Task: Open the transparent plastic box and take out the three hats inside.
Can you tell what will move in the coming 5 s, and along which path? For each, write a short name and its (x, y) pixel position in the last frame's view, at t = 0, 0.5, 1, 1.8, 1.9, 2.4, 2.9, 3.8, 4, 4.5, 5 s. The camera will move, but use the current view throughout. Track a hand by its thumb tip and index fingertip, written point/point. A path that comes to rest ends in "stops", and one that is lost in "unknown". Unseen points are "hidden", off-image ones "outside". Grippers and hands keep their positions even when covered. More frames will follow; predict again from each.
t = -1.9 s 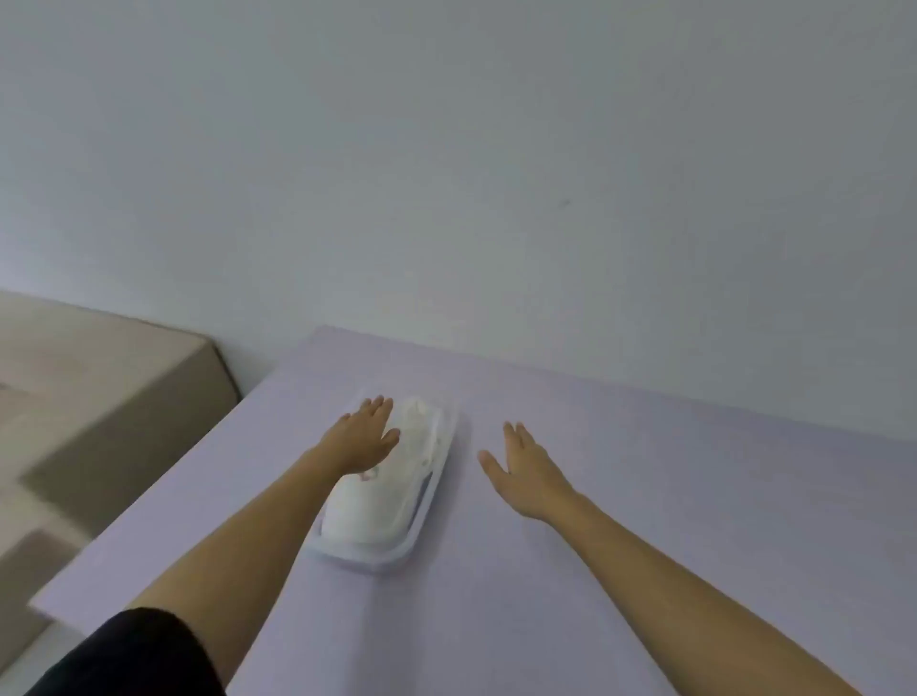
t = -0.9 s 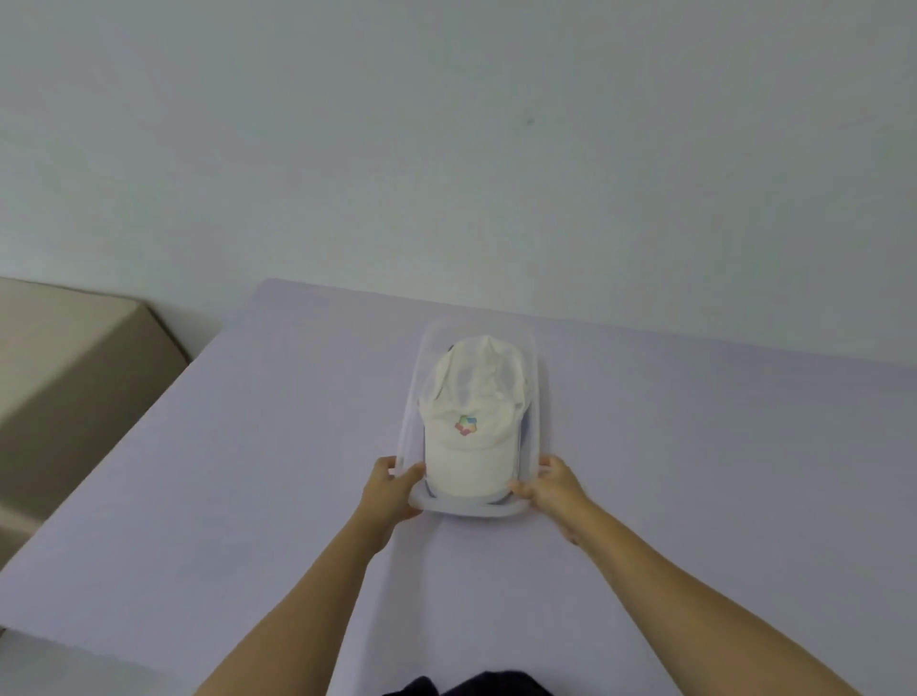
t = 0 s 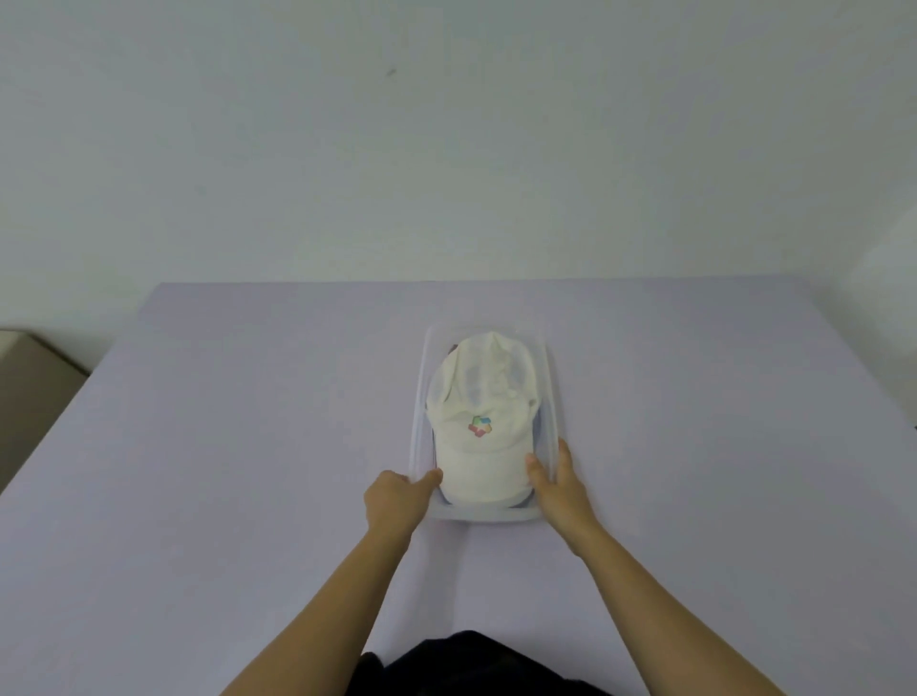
transparent plastic lid: (486, 420) (486, 417) (379, 371) (359, 432) stops
white cap with colorful logo: (483, 420) (483, 420) (483, 420) (483, 420) (483, 420) (478, 415) (476, 400) (600, 358) (594, 339) (598, 329) (598, 329)
gray cap with maroon brim: hidden hidden hidden hidden hidden hidden (481, 425) (481, 425) (481, 425) (481, 425) (476, 383)
left hand: (438, 470)/(405, 493) (439, 463)/(416, 479) (310, 431)/(302, 417) (309, 488)/(297, 484) (308, 486)/(294, 474) (432, 427)/(406, 404) (422, 420)/(407, 406) (416, 420)/(409, 407) stops
right hand: (527, 454)/(556, 436) (531, 447)/(554, 432) (540, 480)/(558, 431) (548, 486)/(557, 428) (545, 489)/(558, 429) (503, 509)/(471, 421) (505, 475)/(470, 406) (639, 413)/(604, 369) (622, 399)/(598, 351) (508, 504)/(467, 419) (515, 412)/(477, 377)

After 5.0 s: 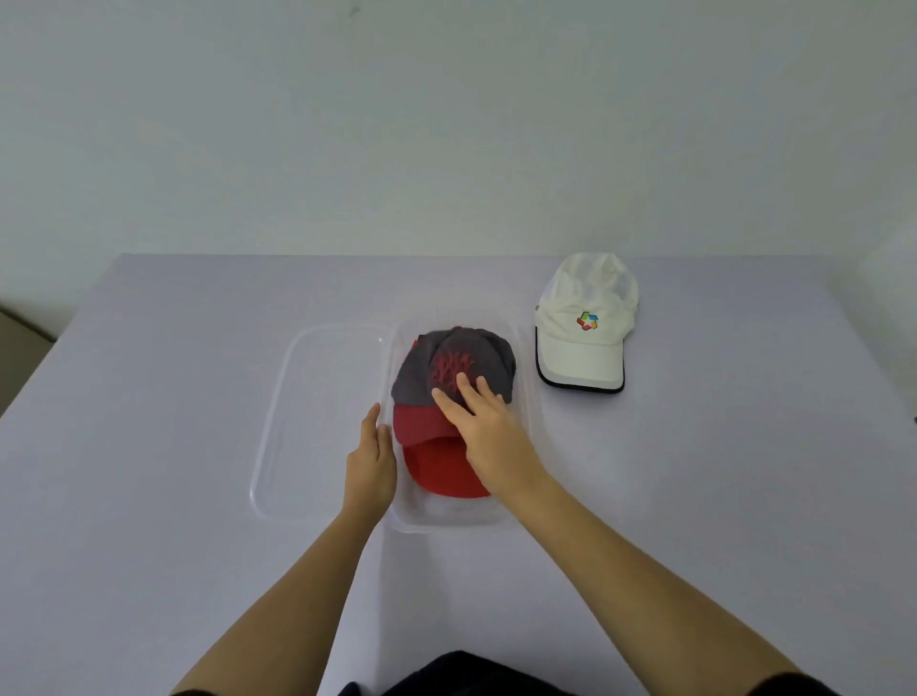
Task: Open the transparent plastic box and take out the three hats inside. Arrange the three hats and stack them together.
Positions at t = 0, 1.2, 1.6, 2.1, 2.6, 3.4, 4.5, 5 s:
gray cap with maroon brim: (450, 382) (606, 468) (619, 477) (619, 477) (619, 477) (619, 477) (625, 463) (659, 405)
red cap with black patch: (444, 468) (444, 468) (495, 430) (553, 405) outside outside outside outside
left hand: (380, 423)/(378, 404) (437, 424)/(418, 399) (498, 449)/(424, 424) (503, 434)/(434, 404) (657, 360)/(570, 328) (723, 432)/(685, 404) (631, 552)/(638, 502) (636, 488)/(678, 426)
right hand: (488, 419)/(449, 378) (591, 507)/(580, 469) (500, 502)/(522, 455) (515, 487)/(541, 439) (661, 420)/(694, 373) (765, 453)/(785, 450) (676, 542)/(679, 488) (721, 458)/(718, 404)

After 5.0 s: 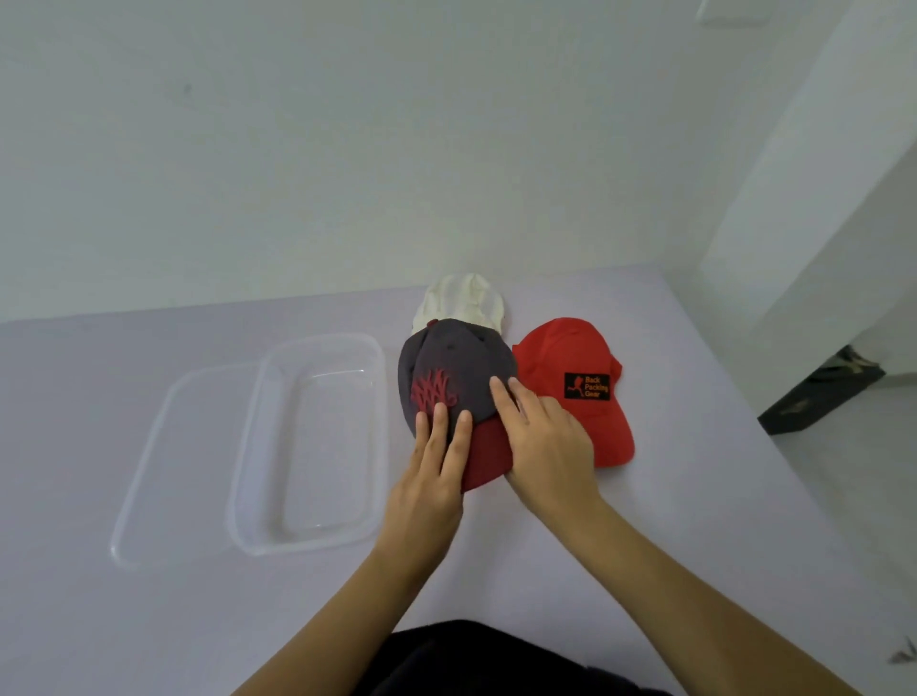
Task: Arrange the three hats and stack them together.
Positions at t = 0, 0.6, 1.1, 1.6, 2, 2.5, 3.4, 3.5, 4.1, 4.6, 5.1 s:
gray cap with maroon brim: (456, 397) (460, 407) (470, 409) (460, 401) (487, 413) (504, 400) (479, 450) (508, 457) (480, 475) (474, 517) (477, 509)
left hand: (446, 475)/(459, 412) (459, 473)/(472, 416) (449, 490)/(454, 423) (435, 458)/(439, 407) (448, 462)/(440, 397) (429, 483)/(446, 387) (454, 347)/(479, 368) (471, 351)/(502, 362) (462, 394)/(471, 403) (455, 425)/(451, 457) (481, 380)/(471, 376)
right hand: (507, 436)/(504, 390) (493, 448)/(494, 397) (515, 493)/(508, 411) (507, 477)/(521, 399) (536, 478)/(522, 400) (535, 447)/(538, 392) (528, 396)/(526, 347) (522, 385)/(495, 360) (499, 402)/(507, 423) (497, 445)/(496, 457) (574, 433)/(574, 403)

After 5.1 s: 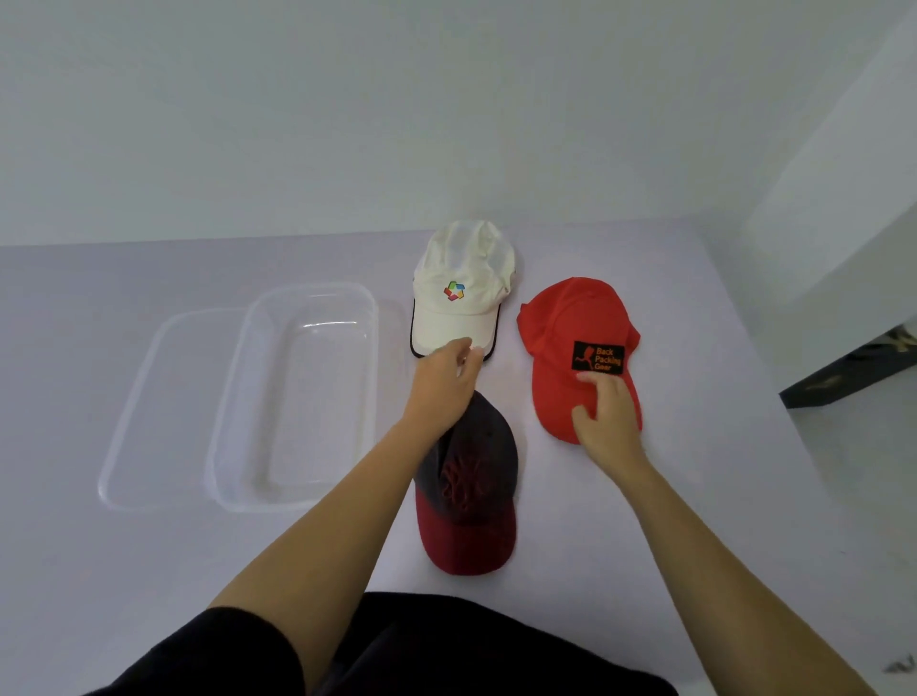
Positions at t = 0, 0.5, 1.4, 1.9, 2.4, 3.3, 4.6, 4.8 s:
red cap with black patch: (582, 356) (626, 343) (695, 345) (725, 401) (765, 458) (741, 443) (644, 465) (619, 480)
left hand: (477, 349)/(469, 341) (569, 428)/(556, 371) (598, 438)/(590, 364) (593, 317)/(614, 326) (635, 316)/(653, 329) (612, 305)/(632, 304) (591, 341)/(579, 389) (579, 376)/(568, 420)
right hand: (578, 410)/(582, 376) (612, 434)/(632, 393) (661, 418)/(673, 356) (662, 461)/(663, 405) (700, 350)/(636, 338) (765, 336)/(710, 376) (658, 361)/(679, 410) (635, 391)/(664, 429)

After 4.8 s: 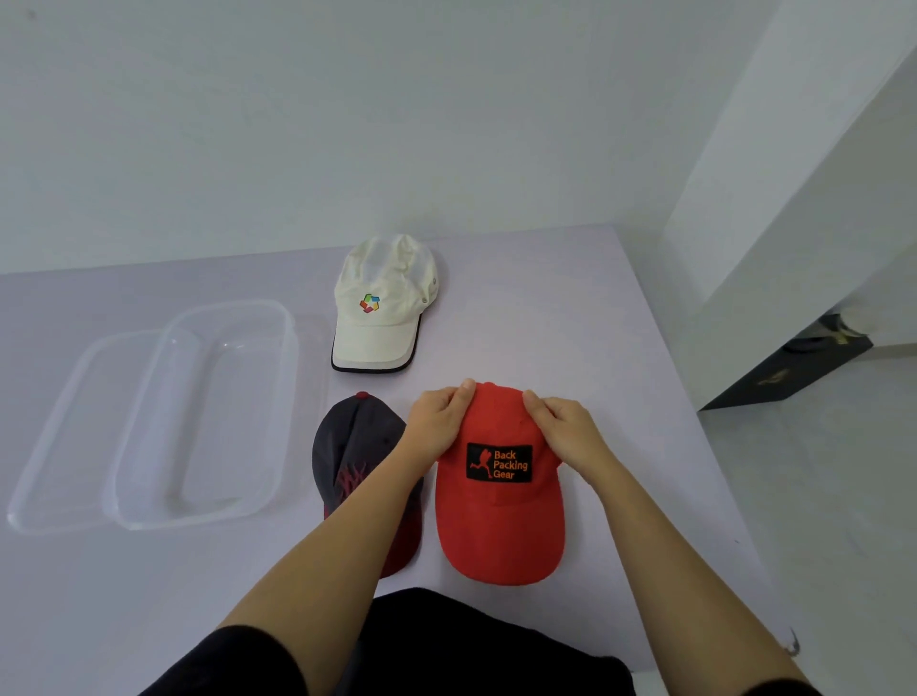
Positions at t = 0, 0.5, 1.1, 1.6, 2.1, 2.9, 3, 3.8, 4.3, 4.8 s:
white cap with colorful logo: (381, 301) (381, 301) (381, 301) (381, 301) (375, 299) (338, 232) (329, 230) (307, 246) (304, 263) (281, 244)
left hand: (470, 380)/(463, 423) (485, 402)/(477, 425) (447, 318)/(447, 339) (356, 341)/(356, 321) (348, 370)/(346, 318) (336, 308)/(305, 254) (318, 304)/(293, 247) (289, 324)/(262, 252) (284, 348)/(256, 268) (250, 321)/(245, 260)
right hand: (524, 393)/(550, 428) (529, 406)/(527, 425) (487, 336)/(486, 337) (386, 366)/(389, 316) (382, 371)/(384, 309) (375, 280)/(379, 250) (370, 278)/(367, 238) (339, 282)/(328, 224) (334, 294)/(318, 238) (330, 342)/(310, 253)

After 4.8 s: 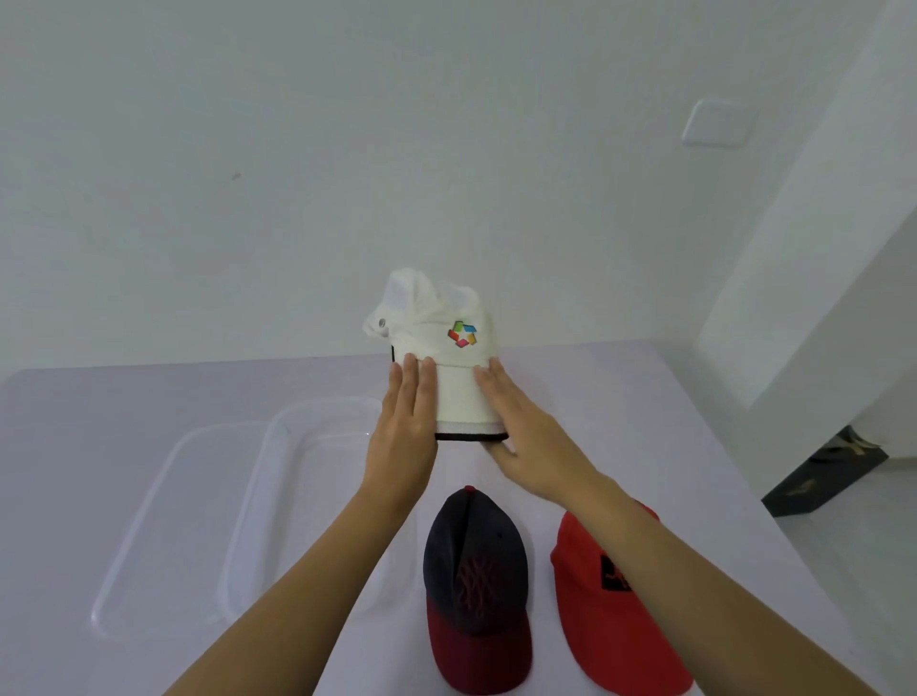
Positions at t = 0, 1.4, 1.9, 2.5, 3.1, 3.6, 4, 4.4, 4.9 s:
white cap with colorful logo: (441, 352) (470, 361) (476, 363) (447, 404) (471, 422) (467, 405) (471, 415) (467, 420) (458, 429)
left hand: (414, 415)/(420, 364) (475, 409)/(444, 359) (397, 367)/(380, 314) (411, 313)/(415, 369) (446, 346)/(446, 366) (443, 368)/(437, 379) (453, 371)/(448, 349) (465, 371)/(462, 350) (486, 390)/(451, 390)
right hand: (485, 435)/(483, 361) (487, 431)/(486, 357) (509, 441)/(479, 382) (503, 429)/(541, 392) (503, 407)/(482, 380) (492, 440)/(464, 416) (496, 445)/(467, 429) (491, 445)/(462, 430) (474, 439)/(450, 428)

